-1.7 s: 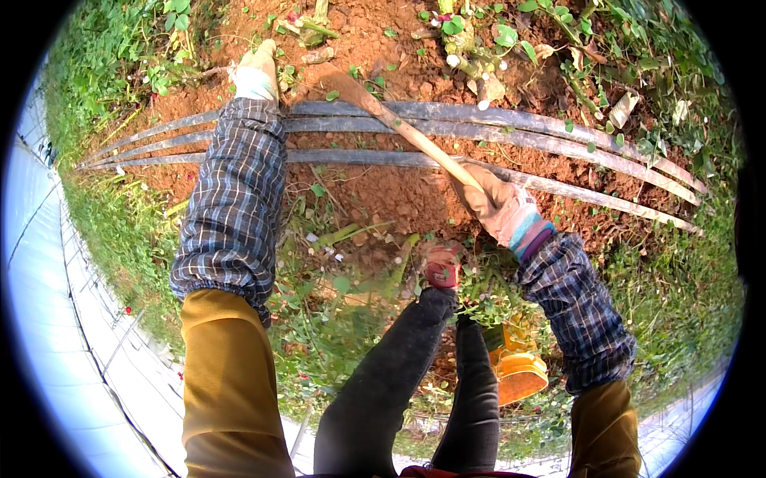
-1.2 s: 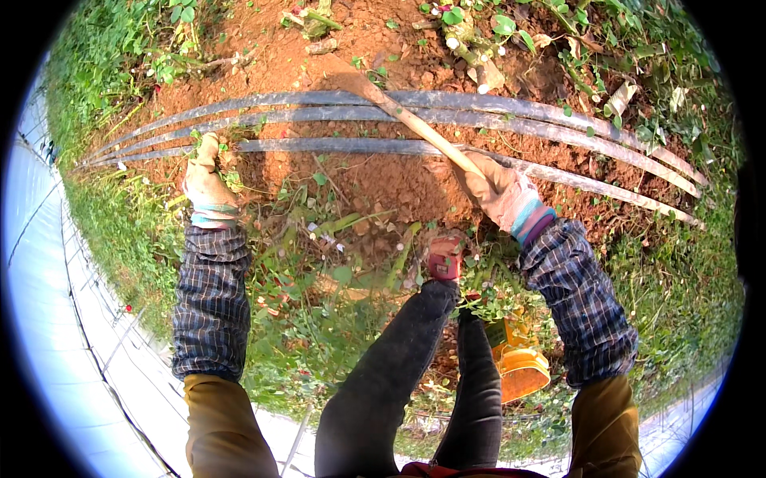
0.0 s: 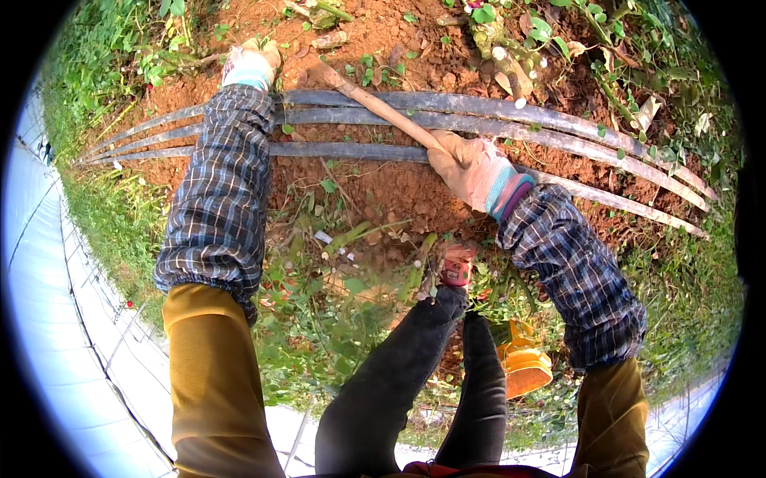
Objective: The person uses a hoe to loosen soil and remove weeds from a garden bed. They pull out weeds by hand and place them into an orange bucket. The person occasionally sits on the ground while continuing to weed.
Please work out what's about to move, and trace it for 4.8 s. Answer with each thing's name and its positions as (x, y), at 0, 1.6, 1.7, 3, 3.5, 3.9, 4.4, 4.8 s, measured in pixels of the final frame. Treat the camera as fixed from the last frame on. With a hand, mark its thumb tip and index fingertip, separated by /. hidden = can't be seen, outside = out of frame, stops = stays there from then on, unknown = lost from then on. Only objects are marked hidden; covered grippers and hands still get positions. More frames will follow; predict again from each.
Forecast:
wooden-handled hoe: (393, 117) (377, 83) (371, 82) (302, 49) (386, 114) stops
small bunch of green weeds: (266, 45) (261, 98) (260, 96) (271, 98) (277, 98) (284, 101) (294, 102) (299, 101)
left hand: (273, 45)/(249, 43) (297, 95)/(288, 92) (296, 95)/(288, 92) (302, 101)/(289, 94) (304, 98)/(296, 90) (313, 99)/(301, 90) (317, 99)/(307, 91) (320, 98)/(308, 91)
right hand: (430, 162)/(431, 158) (412, 161)/(413, 137) (409, 160)/(409, 135) (314, 76)/(319, 65) (223, 14)/outside outside outside/(234, 5) (246, 13)/outside

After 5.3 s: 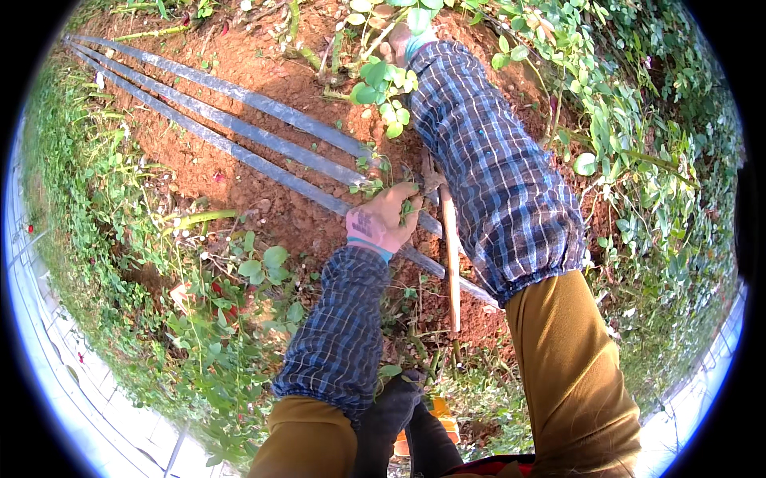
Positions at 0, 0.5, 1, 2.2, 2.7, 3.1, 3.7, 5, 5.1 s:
small bunch of green weeds: (385, 186) (389, 184) (391, 187) (396, 186) (399, 185) (391, 165) (483, 444) hidden hidden
handful of leafy weeds: hidden (420, 79) hidden hidden (457, 113) (502, 366) (465, 446) hidden hidden
left hand: (416, 204)/(410, 187) (419, 199)/(409, 186) (418, 201)/(412, 185) (419, 201)/(415, 187) (413, 196)/(411, 181) (412, 170)/(402, 161) (477, 451)/(483, 442) (429, 430)/(441, 414) (434, 432)/(443, 417)
right hand: (378, 28)/(373, 32) (410, 60)/(414, 64) (368, 50)/(379, 40) (404, 35)/(400, 37) (467, 90)/(459, 106) (471, 391)/(462, 383) (446, 460)/(448, 449) (398, 404)/(390, 397) (400, 402)/(391, 396)

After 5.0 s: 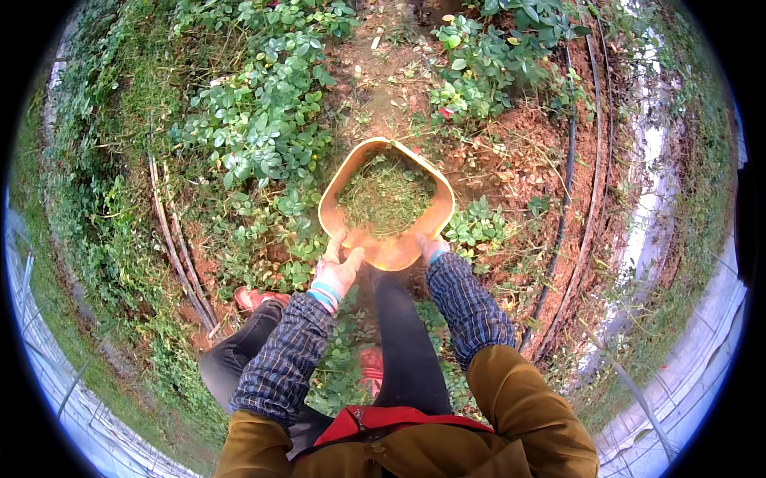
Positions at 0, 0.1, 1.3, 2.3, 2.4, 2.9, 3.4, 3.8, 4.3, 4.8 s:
clump of weeds and plant debris: hidden hidden hidden (323, 179) (328, 194) (320, 167) (379, 205) (360, 200) (336, 194) hidden
left hand: (358, 250)/(341, 231) (352, 246)/(340, 230) (350, 231)/(351, 230) (412, 246)/(410, 236) (413, 242)/(411, 230) (401, 248)/(408, 246) (417, 246)/(414, 233) (412, 242)/(417, 236) (420, 243)/(419, 229) (402, 238)/(413, 244)
right hand: (417, 235)/(426, 236) (416, 231)/(424, 233) (358, 124)/(368, 110) (321, 175)/(323, 176) (331, 191)/(334, 192) (292, 164)/(287, 163) (383, 194)/(384, 194) (341, 148)/(337, 139) (336, 192)/(335, 192) (329, 175)/(322, 167)

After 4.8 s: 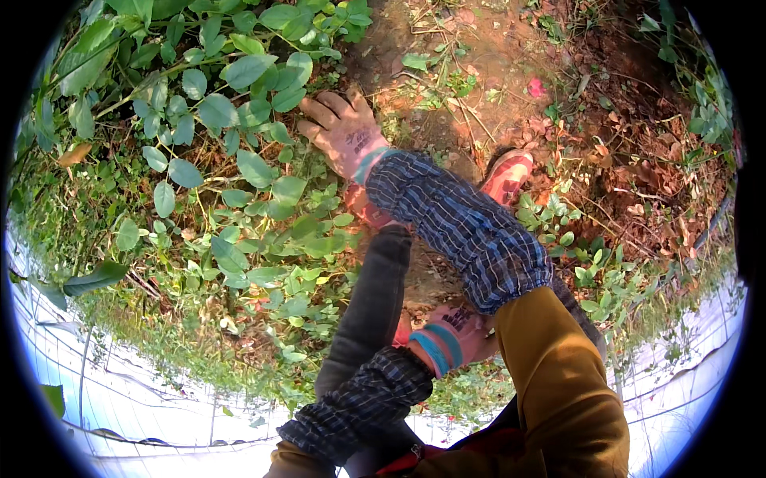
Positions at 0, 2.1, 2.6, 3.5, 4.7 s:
clump of weeds and plant debris: hidden (301, 143) (348, 167) (429, 50) (433, 177)
left hand: (481, 299)/(491, 295) (496, 319)/(503, 295) (494, 334)/(508, 309) (515, 322)/(514, 280) (522, 314)/(517, 271)
right hand: (338, 120)/(322, 102) (301, 124)/(291, 113) (359, 165)/(359, 153) (445, 54)/(446, 34) (456, 168)/(450, 163)

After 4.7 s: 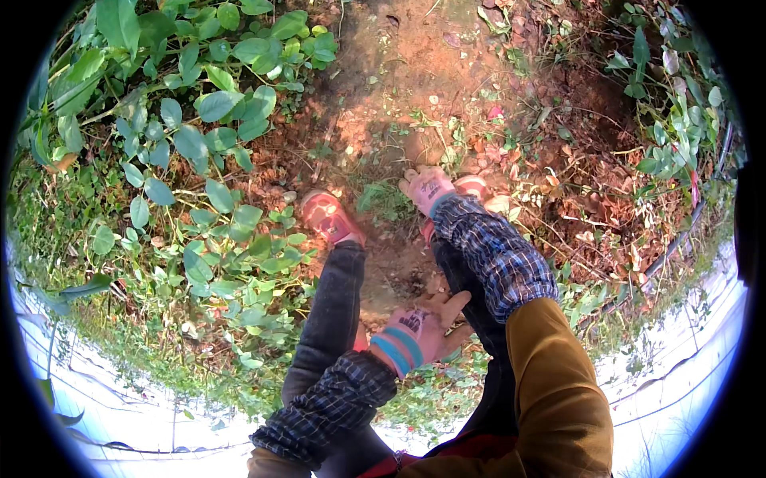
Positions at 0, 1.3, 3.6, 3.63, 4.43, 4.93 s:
clump of weeds and plant debris: (389, 197) (476, 86) hidden hidden hidden hidden
left hand: (467, 331)/(464, 291) (470, 316)/(465, 277) (442, 404)/(419, 372) (423, 402)/(399, 375) (386, 360)/(391, 350) (406, 343)/(408, 342)
right hand: (412, 189)/(407, 184) (503, 108)/(500, 84) (583, 210)/(597, 188) (576, 216)/(589, 190) (163, 323)/(151, 308) (138, 324)/(127, 312)

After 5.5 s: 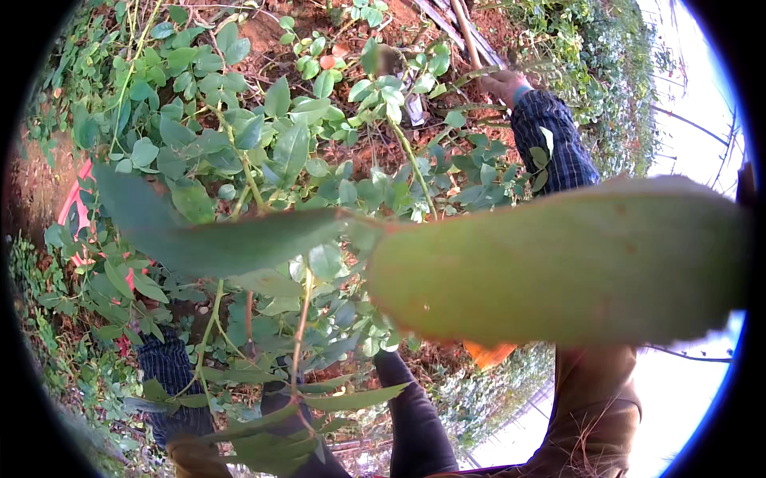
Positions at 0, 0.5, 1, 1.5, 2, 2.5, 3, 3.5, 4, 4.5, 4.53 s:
wooden-handled hoe: (467, 33) (517, 159) (535, 258) (495, 299) (467, 254) (515, 271) (552, 283) (522, 287) (499, 257) (493, 249) (494, 250)
red plastic stool: (96, 233) (226, 314) (263, 375) (372, 409) (385, 341) hidden hidden hidden hidden hidden hidden
left hand: (153, 320)/(133, 312) (187, 337)/(153, 318) (248, 403)/(214, 359) (370, 409)/(360, 375) (402, 313)/(391, 292) (428, 263)/(419, 262) (570, 180)/(565, 170) (488, 212)/(497, 185) (474, 177)/(466, 171) (496, 186)/(486, 186) (495, 186)/(486, 185)
right hand: (482, 79)/(486, 77) (557, 89)/(546, 92) (517, 300)/(511, 302) (490, 341)/(486, 340) (459, 319)/(453, 318) (500, 320)/(489, 318) (527, 322)/(532, 319) (513, 317)/(515, 318) (496, 290)/(494, 288) (491, 285)/(485, 286) (492, 287)/(486, 288)

